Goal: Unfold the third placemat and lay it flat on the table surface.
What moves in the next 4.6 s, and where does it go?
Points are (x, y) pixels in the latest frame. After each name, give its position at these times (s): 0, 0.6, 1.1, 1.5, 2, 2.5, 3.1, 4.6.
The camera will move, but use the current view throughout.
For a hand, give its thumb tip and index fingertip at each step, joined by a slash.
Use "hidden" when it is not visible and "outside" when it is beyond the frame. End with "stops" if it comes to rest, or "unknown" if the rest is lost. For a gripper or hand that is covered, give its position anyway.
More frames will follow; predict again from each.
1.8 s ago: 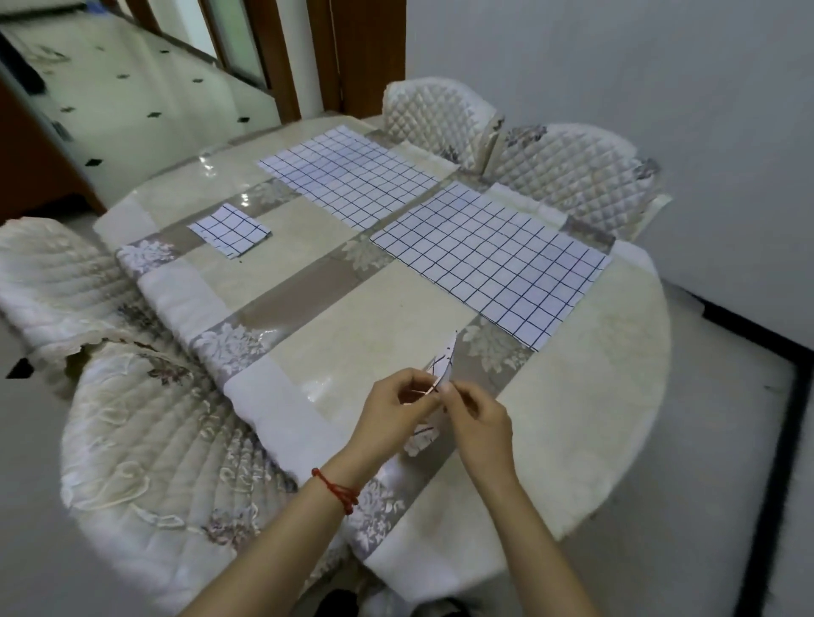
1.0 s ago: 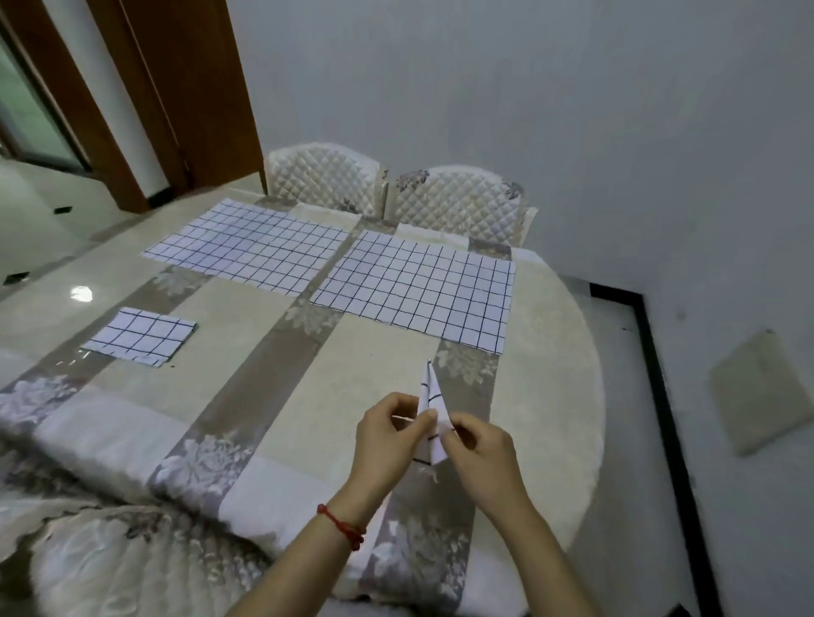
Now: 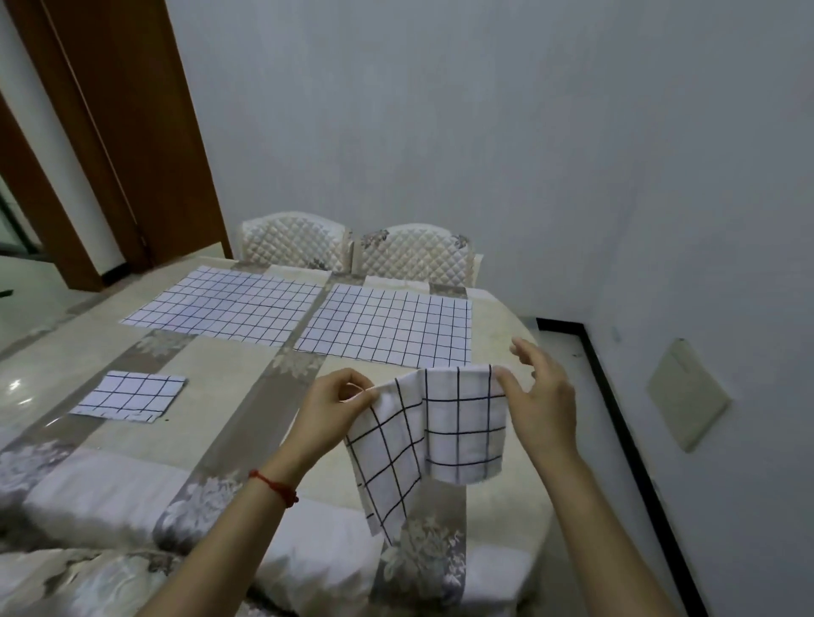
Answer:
white grid-pattern placemat: (425, 435) (370, 364) (370, 413) (372, 417) (376, 411) (401, 430) (373, 406) (394, 427)
left hand: (377, 389)/(375, 394) (344, 321)/(346, 329) (373, 373)/(375, 386) (375, 366)/(376, 379) (359, 357)/(352, 372) (393, 365)/(392, 321) (360, 304)/(360, 318) (404, 330)/(407, 337)
right hand: (499, 366)/(508, 343) (374, 413)/(378, 397) (374, 387)/(373, 402) (378, 386)/(377, 377) (428, 376)/(431, 400) (408, 350)/(405, 353) (492, 393)/(493, 413) (414, 338)/(412, 342)

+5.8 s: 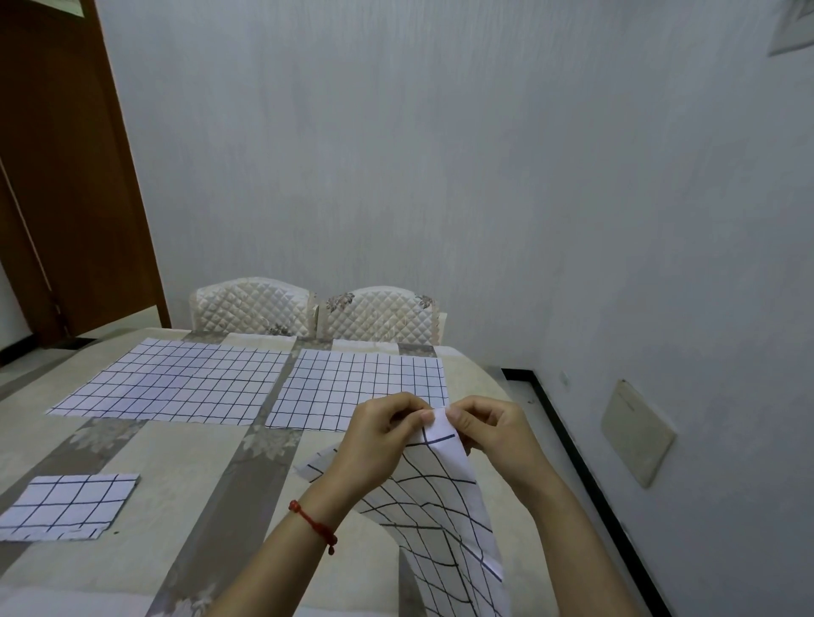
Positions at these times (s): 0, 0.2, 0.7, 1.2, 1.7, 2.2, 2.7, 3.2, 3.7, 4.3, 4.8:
white grid-pattern placemat: (432, 509) (430, 509) (436, 510) (413, 480) (392, 410) (383, 392) (382, 491) (367, 516) (367, 513) (345, 512) (346, 509)
left hand: (429, 409)/(437, 420) (430, 410)/(436, 420) (439, 407)/(445, 418) (355, 392)/(361, 398) (291, 332)/(292, 333) (250, 355)/(252, 352) (235, 530)/(240, 540) (218, 568)/(214, 570) (237, 552)/(235, 560) (198, 556)/(197, 566) (226, 536)/(210, 521)
right hand: (443, 409)/(436, 421) (444, 409)/(436, 422) (440, 408)/(429, 418) (479, 400)/(473, 412) (510, 341)/(503, 351) (534, 383)/(525, 387) (518, 527)/(514, 524) (496, 567)/(504, 564) (418, 550)/(436, 526) (389, 554)/(411, 533) (383, 527)/(405, 518)

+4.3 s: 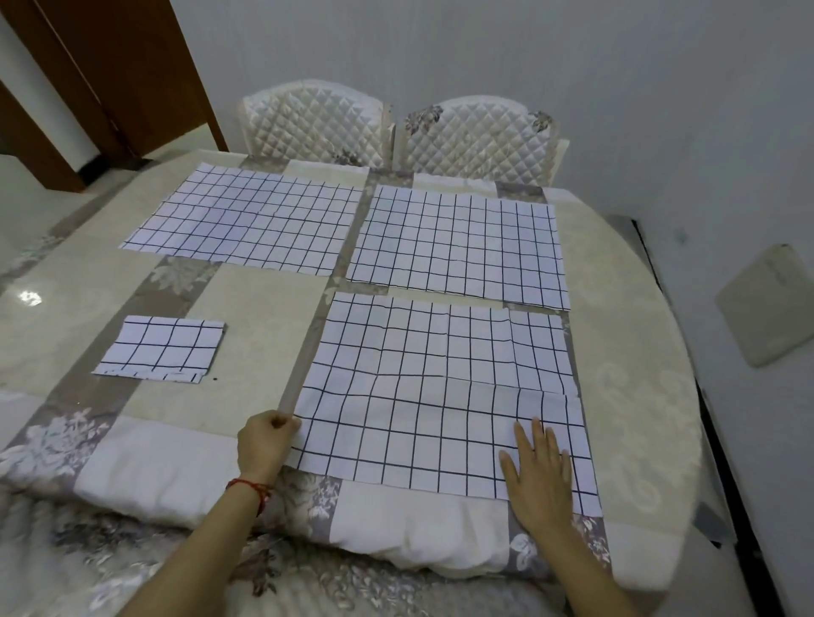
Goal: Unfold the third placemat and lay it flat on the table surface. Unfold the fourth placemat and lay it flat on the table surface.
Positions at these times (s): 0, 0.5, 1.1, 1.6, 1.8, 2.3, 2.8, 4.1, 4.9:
white grid-pattern placemat: (161, 349) (161, 349) (161, 349) (161, 349) (161, 349) (161, 349) (161, 349) (161, 349) (190, 357)
left hand: (297, 418)/(298, 425) (323, 402)/(304, 385) (432, 378)/(413, 343) (456, 378)/(444, 354) (457, 377)/(446, 344) (413, 372)/(393, 339) (411, 396)/(397, 362) (237, 374)/(234, 350) (143, 323)/(151, 315)
right hand: (508, 452)/(519, 419) (503, 425)/(514, 404) (481, 381)/(495, 357) (464, 343)/(472, 323) (535, 348)/(554, 333) (481, 382)/(495, 359) (482, 385)/(500, 358) (332, 373)/(343, 346) (197, 357)/(216, 343)

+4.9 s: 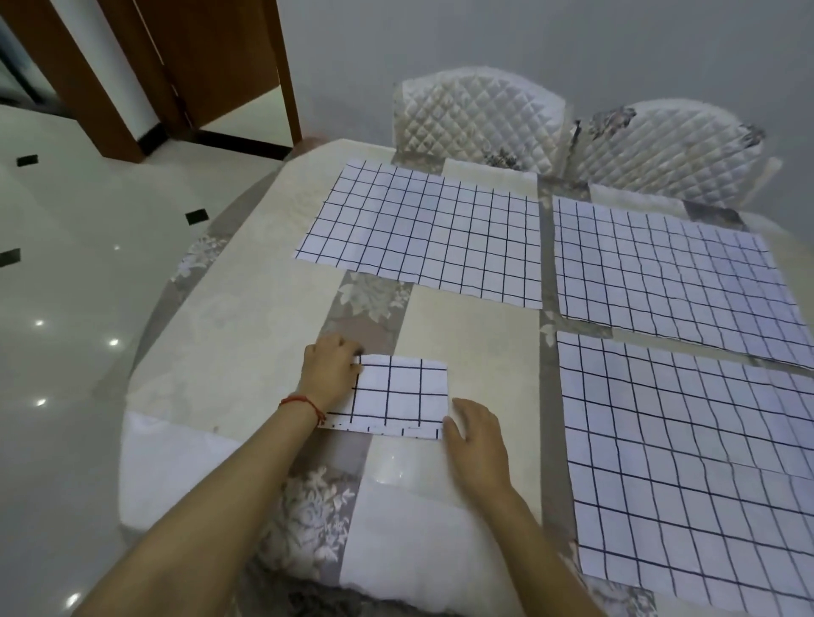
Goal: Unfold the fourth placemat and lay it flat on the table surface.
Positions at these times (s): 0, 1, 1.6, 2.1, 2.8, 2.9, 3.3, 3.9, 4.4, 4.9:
white grid-pattern placemat: (388, 396) (486, 440) (599, 489) (611, 482) (623, 484) (615, 476) (670, 525) (598, 459) (730, 586) (751, 615)
left hand: (355, 359)/(357, 348) (425, 396)/(409, 373) (566, 419)/(596, 441) (532, 365)/(487, 321) (576, 410)/(604, 452) (526, 394)/(534, 434) (754, 472)/(750, 403) (607, 296)/(587, 348) (688, 416)/(670, 374) outside/(791, 458)
right hand: (449, 415)/(454, 394) (509, 401)/(538, 448) (670, 483)/(722, 519) (758, 450)/(776, 498) (731, 453)/(754, 485) (787, 433)/(792, 459) (766, 449)/outside outside (801, 473)/outside outside

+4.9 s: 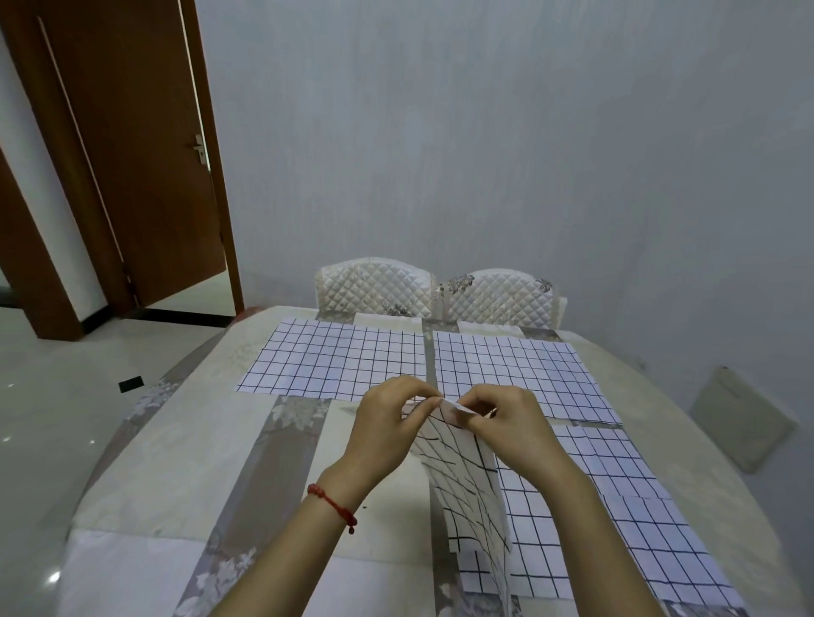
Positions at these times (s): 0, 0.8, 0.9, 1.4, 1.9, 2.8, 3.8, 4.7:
white grid-pattern placemat: (468, 490) (464, 495) (463, 495) (450, 492) (464, 468) (316, 341) (303, 462) (306, 473)
left hand: (443, 395)/(440, 396) (431, 388)/(440, 381) (437, 393)/(443, 384) (410, 394)/(417, 395) (336, 384)/(344, 384) (210, 290)/(209, 278) (147, 508)/(156, 499) (184, 499)/(180, 491)
right hand: (440, 408)/(447, 419) (440, 401)/(454, 413) (439, 401)/(453, 412) (448, 400)/(459, 411) (498, 369)/(503, 379) (446, 280)/(444, 276) (448, 533)/(440, 512) (416, 532)/(417, 525)

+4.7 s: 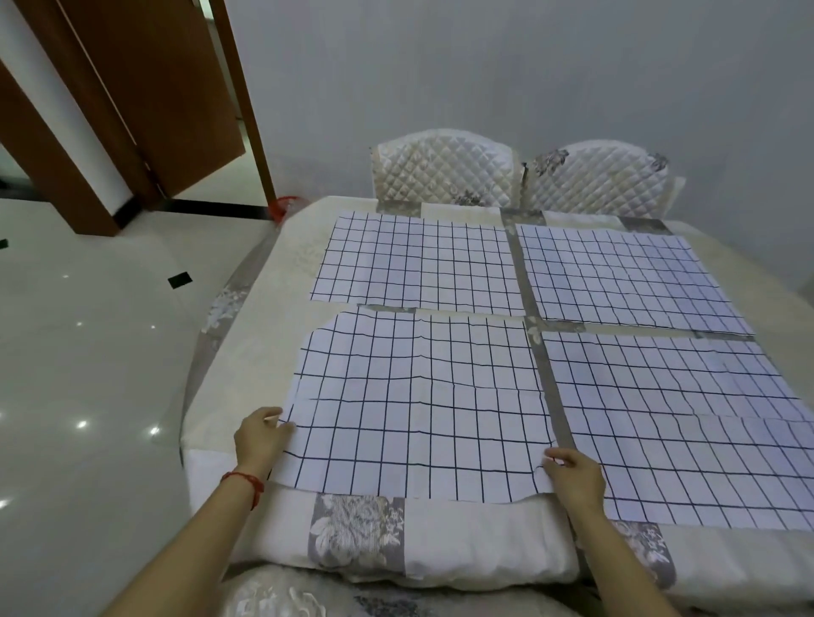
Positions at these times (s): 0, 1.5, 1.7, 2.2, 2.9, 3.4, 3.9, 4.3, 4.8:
left hand: (291, 424)/(283, 413) (328, 325)/(320, 332) (327, 312)/(315, 310) (311, 346)/(304, 349) (314, 347)/(299, 330) (409, 375)/(400, 353) (406, 373)/(394, 346) (427, 406)/(421, 385) (354, 402)/(338, 371)
right hand: (544, 460)/(542, 452) (428, 399)/(437, 379) (429, 400)/(437, 376) (422, 397)/(432, 376) (417, 397)/(429, 377) (463, 365)/(478, 347) (484, 405)/(503, 382) (485, 406)/(504, 386) (478, 402)/(494, 382)

